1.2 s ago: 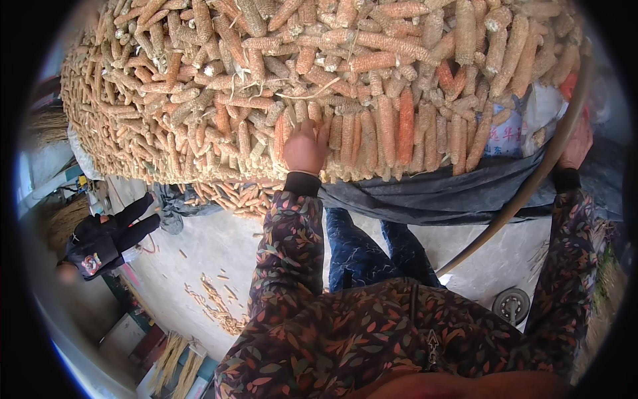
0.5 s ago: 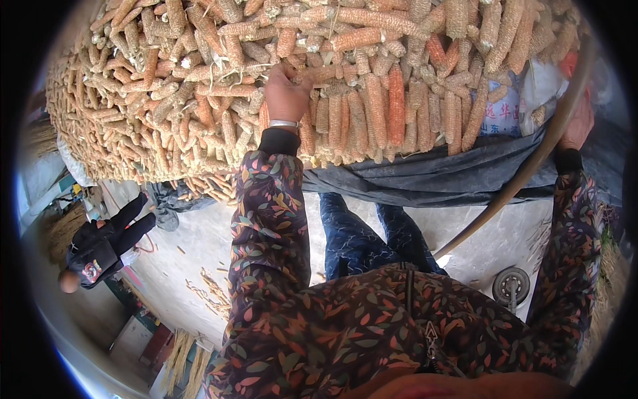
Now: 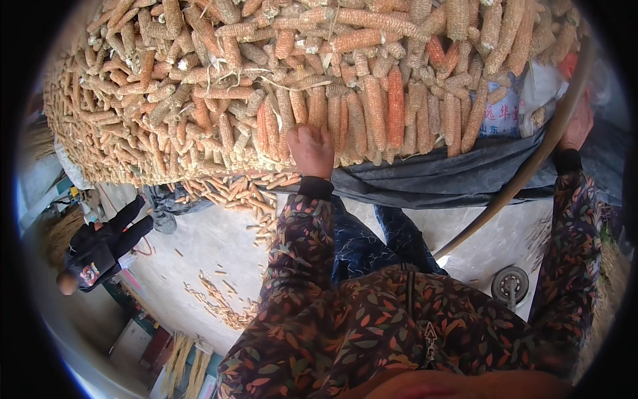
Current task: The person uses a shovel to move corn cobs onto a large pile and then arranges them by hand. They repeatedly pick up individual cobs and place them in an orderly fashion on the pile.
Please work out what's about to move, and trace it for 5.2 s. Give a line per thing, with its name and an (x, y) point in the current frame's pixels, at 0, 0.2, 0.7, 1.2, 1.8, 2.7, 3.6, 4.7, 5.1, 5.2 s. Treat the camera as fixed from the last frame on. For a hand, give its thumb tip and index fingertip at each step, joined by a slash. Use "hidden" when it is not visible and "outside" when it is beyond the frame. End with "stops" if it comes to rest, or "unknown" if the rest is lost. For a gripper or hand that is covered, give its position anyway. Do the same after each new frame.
orange corn cob: (354, 40) (354, 40) (354, 40) (354, 40) (354, 40) (354, 40) (350, 39) (356, 103) (346, 110) (346, 110)
tan corn cob: (291, 24) (291, 24) (291, 24) (291, 24) (282, 27) (332, 105) hidden hidden hidden hidden
pale peach corn cob: (317, 15) (317, 15) (317, 15) (317, 15) (317, 15) (317, 15) (317, 15) (317, 15) (284, 16) (286, 17)
left hand: (324, 130)/(315, 135) (329, 122)/(324, 122) (320, 120)/(314, 118) (333, 94)/(334, 81) (295, 33)/(278, 23) (337, 117)/(321, 115) (363, 48)/(358, 25) (363, 108)/(349, 105) (306, 37)/(309, 14) (302, 39)/(310, 19)

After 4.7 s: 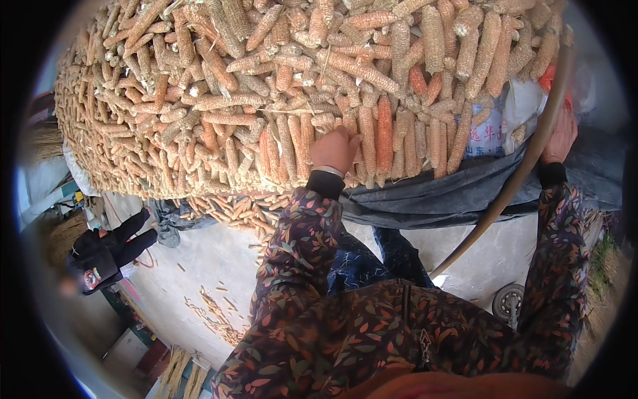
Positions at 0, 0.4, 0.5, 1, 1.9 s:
orange corn cob: (350, 130) (339, 137) stops
pale peach corn cob: (294, 62) (280, 57) (282, 57) (323, 134) (319, 129)
left hand: (357, 134)/(343, 132) (304, 69)/(306, 48) (301, 70)/(307, 53) (322, 162)/(335, 153) (336, 133)/(330, 116)

